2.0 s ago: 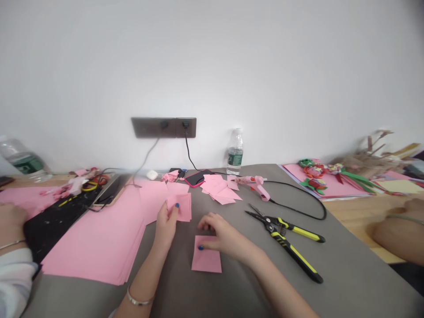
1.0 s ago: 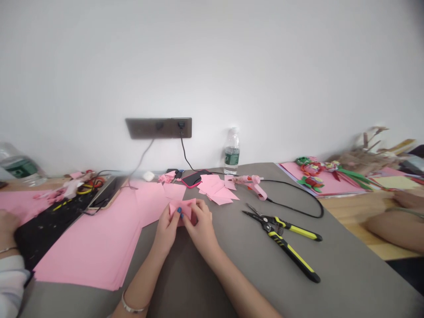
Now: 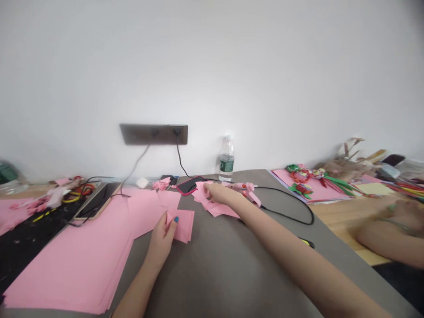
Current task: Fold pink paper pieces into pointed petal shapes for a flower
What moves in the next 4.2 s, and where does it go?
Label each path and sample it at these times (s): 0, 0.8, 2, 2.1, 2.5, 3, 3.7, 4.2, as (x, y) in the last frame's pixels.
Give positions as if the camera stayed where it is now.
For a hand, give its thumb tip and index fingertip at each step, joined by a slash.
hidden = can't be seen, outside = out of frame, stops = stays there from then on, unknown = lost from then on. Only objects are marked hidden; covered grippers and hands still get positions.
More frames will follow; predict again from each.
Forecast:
folded pink paper piece: (208, 196) (210, 203) (201, 216) (200, 215) (202, 220) (189, 188) (191, 191) (195, 193)
left hand: (178, 217)/(177, 222) (179, 218)/(179, 220) (183, 224)/(186, 211) (186, 227)/(189, 212) (200, 210)/(203, 198) (185, 186)/(185, 182) (180, 187)/(181, 177) (185, 192)/(193, 185)

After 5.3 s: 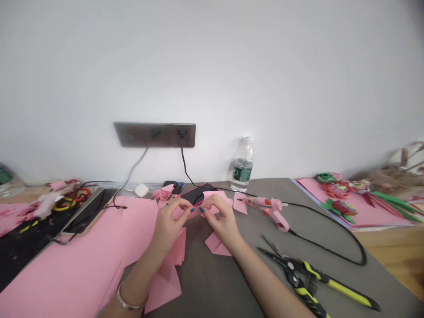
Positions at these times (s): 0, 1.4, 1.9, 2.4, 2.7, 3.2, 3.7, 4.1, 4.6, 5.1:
folded pink paper piece: (197, 209) (197, 214) (204, 211) (197, 212) (199, 214) (198, 231) (204, 240) (209, 239) (205, 209) (221, 197)
narrow pink paper strip: hidden hidden hidden hidden hidden hidden hidden hidden (187, 217) (168, 197)
left hand: (190, 208)/(194, 211) (193, 211)/(192, 217) (179, 202)/(178, 207) (182, 206)/(179, 214) (187, 208)/(180, 218) (192, 211)/(195, 202) (198, 225)/(192, 234) (196, 221)/(193, 231) (186, 207)/(187, 212) (177, 201)/(175, 202)
right hand: (202, 206)/(201, 212) (200, 212)/(199, 218) (217, 197)/(217, 204) (203, 204)/(208, 209) (203, 204)/(207, 211) (200, 218)/(198, 218) (197, 225)/(201, 231) (200, 218)/(203, 224) (209, 199)/(207, 202) (219, 191)/(217, 193)

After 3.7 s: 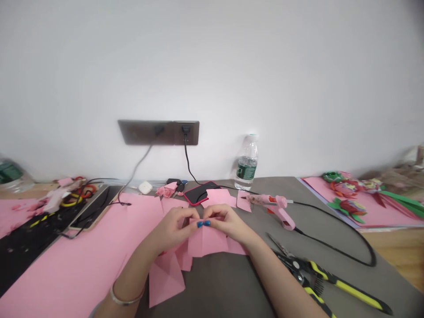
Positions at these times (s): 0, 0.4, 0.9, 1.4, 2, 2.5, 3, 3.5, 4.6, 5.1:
folded pink paper piece: (208, 237) (212, 236) (209, 207) (225, 195) (185, 250) stops
folded pink paper piece: (236, 246) (236, 246) (236, 246) (236, 246) (236, 246) (236, 246) (236, 246) (220, 227) (206, 215) (200, 211)
narrow pink paper strip: hidden hidden (190, 214) (172, 194) (168, 189) (194, 206) (194, 213) (194, 213) hidden hidden
left hand: (202, 222)/(195, 231) (200, 218)/(197, 228) (189, 205)/(190, 209) (181, 198)/(179, 199) (176, 192)/(174, 191) (190, 207)/(191, 215) (186, 201)/(191, 204) (189, 205)/(193, 198) (196, 212)/(196, 217) (192, 206)/(193, 198)
right hand: (201, 222)/(204, 228) (203, 215)/(206, 221) (213, 197)/(211, 200) (223, 189)/(220, 191) (194, 235)/(193, 232) (202, 214)/(204, 206) (221, 219)/(223, 214) (222, 221)/(230, 223) (208, 200)/(216, 211) (207, 204)/(208, 208)

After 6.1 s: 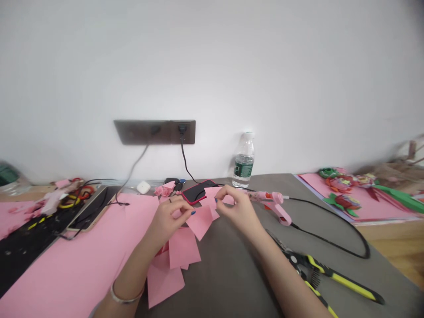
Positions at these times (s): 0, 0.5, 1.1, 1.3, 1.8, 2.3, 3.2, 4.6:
folded pink paper piece: (202, 219) (204, 228) (212, 221) (207, 221) (206, 222) (215, 236) (218, 238) (211, 212)
left hand: (191, 209)/(193, 216) (190, 216)/(192, 224) (190, 210)/(193, 221) (195, 211)/(192, 223) (193, 209)/(197, 218) (199, 221)/(195, 225) (201, 225)/(198, 227) (191, 208)/(192, 213)
right hand: (219, 203)/(218, 204) (201, 213)/(202, 220) (209, 205)/(208, 210) (201, 207)/(206, 206) (200, 210)/(200, 215) (208, 226)/(206, 230) (205, 220)/(210, 230) (207, 204)/(204, 203)

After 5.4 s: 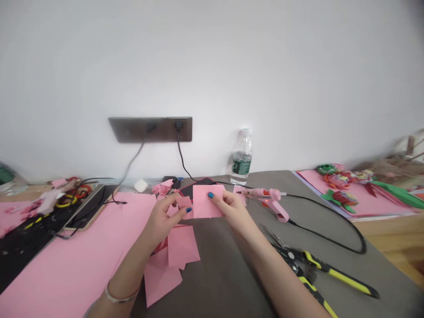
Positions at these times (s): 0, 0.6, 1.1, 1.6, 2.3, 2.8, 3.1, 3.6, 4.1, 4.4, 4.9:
folded pink paper piece: (208, 201) (214, 198) (186, 251) stops
narrow pink paper strip: hidden (191, 209) (191, 209) (191, 209) (191, 209) (191, 209) (191, 209) (196, 219) (203, 209) (200, 217) (198, 215)
narrow pink paper strip: (185, 206) (173, 192) (180, 188) (199, 210) (204, 201) (198, 202) (198, 202) hidden hidden hidden hidden
left hand: (187, 205)/(186, 208) (182, 199)/(179, 203) (178, 195)/(177, 189) (193, 214)/(198, 204) (182, 200)/(188, 197) (189, 211)/(196, 210) (191, 210)/(196, 212) (189, 207)/(196, 207) (183, 202)/(189, 204) (187, 204)/(196, 207) (189, 205)/(194, 215)
right hand: (209, 192)/(207, 202) (213, 192)/(211, 194) (187, 238)/(191, 241) (193, 208)/(195, 211) (210, 212)/(209, 194) (201, 246)/(190, 229) (222, 221)/(211, 212) (205, 227)/(191, 210) (220, 211)/(204, 201) (214, 216)/(196, 204) (202, 221)/(197, 198)

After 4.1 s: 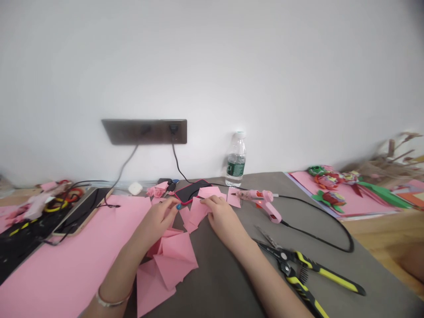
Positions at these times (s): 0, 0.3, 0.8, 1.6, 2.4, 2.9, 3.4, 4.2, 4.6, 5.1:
folded pink paper piece: (178, 254) (178, 254) (178, 254) (178, 254) (178, 254) (178, 254) (178, 254) (178, 254) (172, 261) (172, 287)
narrow pink paper strip: (198, 211) (195, 219) (193, 217) (190, 208) (187, 215) (184, 213) (180, 218) hidden hidden hidden
left hand: (178, 204)/(183, 207) (182, 207)/(191, 210) (183, 208)/(189, 217) (180, 207)/(184, 206) (179, 207)/(184, 204) (177, 205)/(184, 201) (178, 200)/(179, 190) (160, 189)/(170, 196) (155, 188)/(167, 196) (156, 189)/(168, 196)
right hand: (214, 213)/(199, 203) (209, 218)/(191, 206) (197, 224)/(192, 200) (199, 206)/(198, 203) (197, 216)/(188, 197) (195, 215)/(190, 210) (192, 220)/(187, 222) (201, 211)/(192, 196) outside/(157, 244) (185, 270)/(181, 277)

